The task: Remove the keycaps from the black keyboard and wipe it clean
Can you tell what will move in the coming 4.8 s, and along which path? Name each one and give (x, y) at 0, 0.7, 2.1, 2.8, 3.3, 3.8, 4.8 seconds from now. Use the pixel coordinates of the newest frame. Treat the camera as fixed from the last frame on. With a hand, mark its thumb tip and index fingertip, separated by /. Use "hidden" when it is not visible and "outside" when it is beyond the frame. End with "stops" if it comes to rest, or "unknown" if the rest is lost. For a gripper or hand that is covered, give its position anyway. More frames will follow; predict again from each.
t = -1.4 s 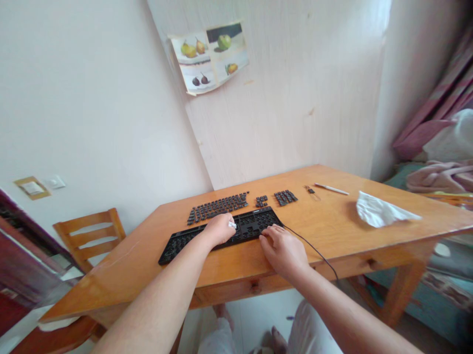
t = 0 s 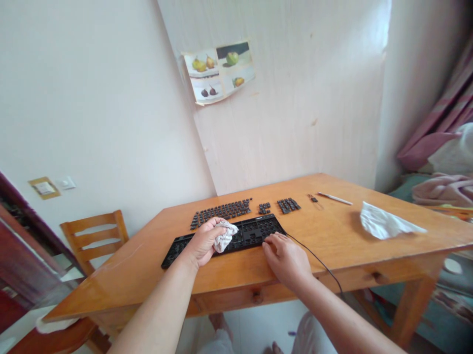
small crumpled white wipe: (225, 235) (167, 246) (176, 246) (179, 247) (177, 252) (177, 256) (174, 254)
left hand: (228, 231)/(225, 224) (177, 240)/(173, 234) (174, 253)/(177, 252) (176, 255)/(177, 257) (177, 259)/(177, 260) (177, 263)/(176, 266) (172, 263)/(173, 265)

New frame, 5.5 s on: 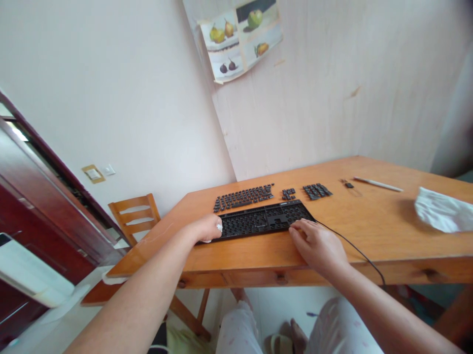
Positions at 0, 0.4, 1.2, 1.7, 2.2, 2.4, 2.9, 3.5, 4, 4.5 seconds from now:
small crumpled white wipe: (219, 228) (226, 225) (249, 220) (258, 220) (263, 223) (264, 226) (260, 222) (249, 235) (234, 223) (242, 208)
left hand: (216, 238)/(219, 237) (223, 236)/(226, 234) (246, 231)/(249, 229) (257, 227)/(259, 226) (258, 226)/(262, 226) (260, 226)/(264, 227) (262, 227)/(265, 225) (255, 227)/(251, 221) (241, 220)/(240, 214) (246, 214)/(247, 212)

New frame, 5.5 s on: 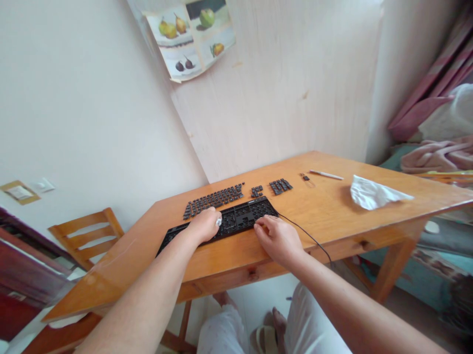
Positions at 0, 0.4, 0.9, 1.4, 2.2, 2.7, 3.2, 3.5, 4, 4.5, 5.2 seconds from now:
small crumpled white wipe: (219, 222) (221, 224) (221, 228) (224, 231) (214, 250) (206, 265) (213, 265) (212, 265) (214, 267) (206, 267) (216, 258)
left hand: (215, 224)/(218, 227) (217, 224)/(220, 227) (216, 230)/(223, 230) (217, 235)/(229, 230) unknown
right hand: (259, 226)/(257, 230) (259, 226)/(257, 230) (260, 226)/(257, 230) (260, 226)/(258, 230) (259, 227)/(257, 232) (260, 228)/(259, 224) (251, 239)/(246, 229) (225, 256)/(215, 246) (222, 253)/(224, 256) (218, 265)/(223, 270) (226, 248)/(229, 253)

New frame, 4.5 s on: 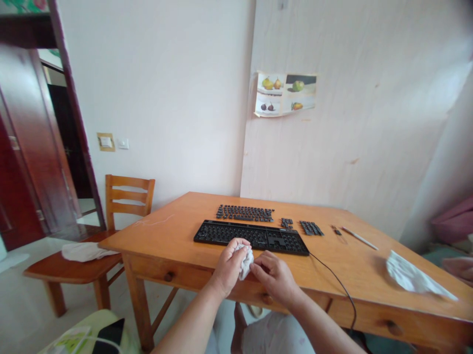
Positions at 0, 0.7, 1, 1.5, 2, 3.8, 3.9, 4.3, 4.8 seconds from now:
small crumpled white wipe: (245, 262) (253, 259) (252, 259) (254, 262) (245, 258) (207, 222) (207, 223) (208, 224) (209, 229)
left hand: (247, 248)/(250, 247) (261, 267)/(260, 258) (255, 263)/(257, 263) (261, 262)/(258, 265) (250, 259)/(249, 259) (206, 222)/(206, 226) (206, 223)/(205, 227) (205, 225)/(206, 230) (207, 228)/(208, 233)
right hand: (254, 265)/(255, 273) (266, 254)/(264, 261) (265, 254)/(264, 261) (265, 256)/(263, 263) (264, 258)/(262, 266) (278, 258)/(277, 261) stops

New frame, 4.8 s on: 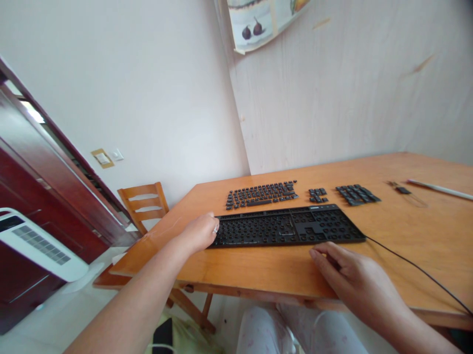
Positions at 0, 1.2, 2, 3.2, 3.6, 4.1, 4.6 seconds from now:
small crumpled white wipe: (216, 230) (217, 243) (201, 229) (209, 240) (205, 240) (218, 236) (222, 232)
left hand: (213, 230)/(216, 235) (214, 245)/(220, 247) (205, 231)/(205, 233) (208, 242)/(211, 246) (212, 241)/(211, 242) (216, 242)/(219, 244) (219, 242)/(220, 245)

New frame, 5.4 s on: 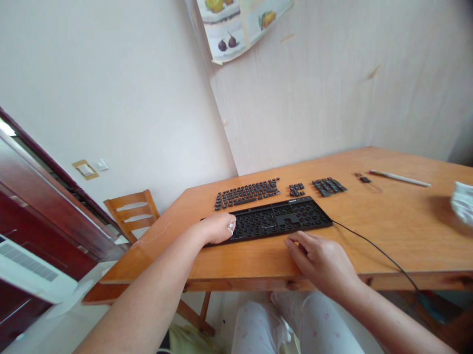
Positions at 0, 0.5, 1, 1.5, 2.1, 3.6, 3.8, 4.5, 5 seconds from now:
small crumpled white wipe: (232, 227) (250, 225) (259, 224) (263, 223) (265, 223) (268, 216) (272, 216) (258, 209) (260, 214)
left hand: (227, 234)/(231, 234) (245, 229)/(248, 231) (257, 226)/(259, 228) (262, 225)/(264, 226) (264, 224)/(266, 227) (268, 220)/(270, 222) (272, 219)/(274, 221) (259, 212)/(259, 212) (259, 218)/(261, 219)
right hand: (292, 244)/(291, 247) (292, 242)/(291, 247) (292, 242)/(290, 247) (301, 237)/(292, 224) (297, 237)/(289, 233) stops

